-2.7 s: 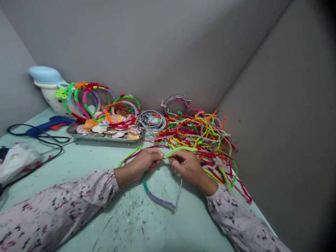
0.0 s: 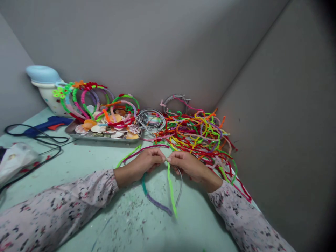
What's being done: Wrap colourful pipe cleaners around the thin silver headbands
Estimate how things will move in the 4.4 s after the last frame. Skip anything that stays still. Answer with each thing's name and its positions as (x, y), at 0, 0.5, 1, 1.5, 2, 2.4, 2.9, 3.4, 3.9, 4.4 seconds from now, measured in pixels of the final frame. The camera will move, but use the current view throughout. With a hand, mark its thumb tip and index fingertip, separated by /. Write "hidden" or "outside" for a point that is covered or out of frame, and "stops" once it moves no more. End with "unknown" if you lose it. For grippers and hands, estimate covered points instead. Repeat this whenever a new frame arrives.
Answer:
neon green pipe cleaner: (171, 186) (171, 182) (172, 176) (173, 173) (168, 157) (167, 159) (171, 150) (179, 143) stops
right hand: (167, 160)/(171, 166) (168, 162)/(170, 163) (173, 155)/(168, 153) (166, 161)/(163, 154) (170, 160)/(166, 160) (174, 161)/(170, 163) (177, 151)/(174, 149) (169, 153)/(170, 159) (170, 154)/(170, 160) (170, 157)/(169, 159)

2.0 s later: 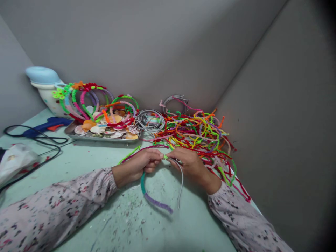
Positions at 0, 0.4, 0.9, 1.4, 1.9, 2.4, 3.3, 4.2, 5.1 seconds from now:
neon green pipe cleaner: (167, 157) (166, 159) (170, 150) (178, 143) (179, 140) (177, 141) (175, 145) (175, 148) (177, 171)
right hand: (169, 160)/(165, 160) (173, 161)/(169, 163) (176, 150)/(173, 148) (169, 152)/(169, 159) (169, 154)/(170, 160) (169, 156)/(168, 158) (168, 157)/(167, 160) (167, 159)/(165, 160) (170, 160)/(165, 161)

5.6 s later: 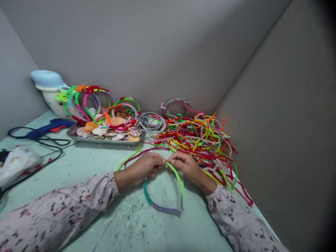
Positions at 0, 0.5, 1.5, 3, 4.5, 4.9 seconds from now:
neon green pipe cleaner: (178, 176) (178, 181) (173, 183) (171, 176) (167, 164) (169, 157)
left hand: (165, 164)/(164, 165) (164, 164)/(163, 163) (165, 164)/(164, 164) (162, 163)/(162, 161) (164, 164)/(161, 165) (162, 159)/(159, 159)
right hand: (171, 162)/(168, 164) (169, 163)/(169, 165) (169, 165)/(167, 167) (169, 165)/(166, 161) (174, 165)/(171, 168) (176, 156)/(174, 154)

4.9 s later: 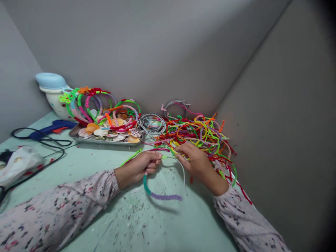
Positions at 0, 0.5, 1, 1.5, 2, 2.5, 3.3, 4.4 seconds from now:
neon green pipe cleaner: (170, 157) (173, 153) (174, 148) (178, 147) (178, 151) (179, 152) (178, 151) (178, 163)
right hand: (177, 156)/(174, 154) (171, 155)/(171, 164) (170, 156)/(170, 161) (171, 158)/(171, 165) (172, 161)/(170, 166) (172, 162)/(169, 165) stops

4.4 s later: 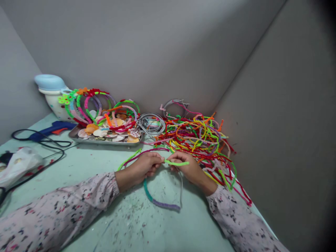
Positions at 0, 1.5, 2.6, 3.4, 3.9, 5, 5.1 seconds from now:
neon green pipe cleaner: (177, 164) (170, 183) (167, 163) (169, 161) (167, 160) (167, 164) (167, 164)

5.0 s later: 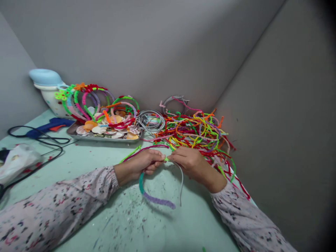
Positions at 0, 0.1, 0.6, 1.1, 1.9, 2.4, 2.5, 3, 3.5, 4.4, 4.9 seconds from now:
silver headband partly wrapped in purple and teal: (141, 183) (141, 183) (148, 182) (148, 182) (147, 184) (146, 184) stops
neon green pipe cleaner: (166, 160) (167, 160) (171, 149) (175, 145) (175, 150) (174, 156) (174, 153) (174, 156) (175, 154) (175, 155) (172, 169)
right hand: (173, 160)/(169, 162) (174, 160)/(169, 162) (180, 146)/(177, 148) (170, 153)/(170, 159) (172, 157)/(170, 160) (173, 158)/(170, 161) (173, 158)/(172, 162) (173, 159)/(169, 160) (173, 159)/(167, 159) (170, 159)/(169, 160) (174, 160)/(167, 161)

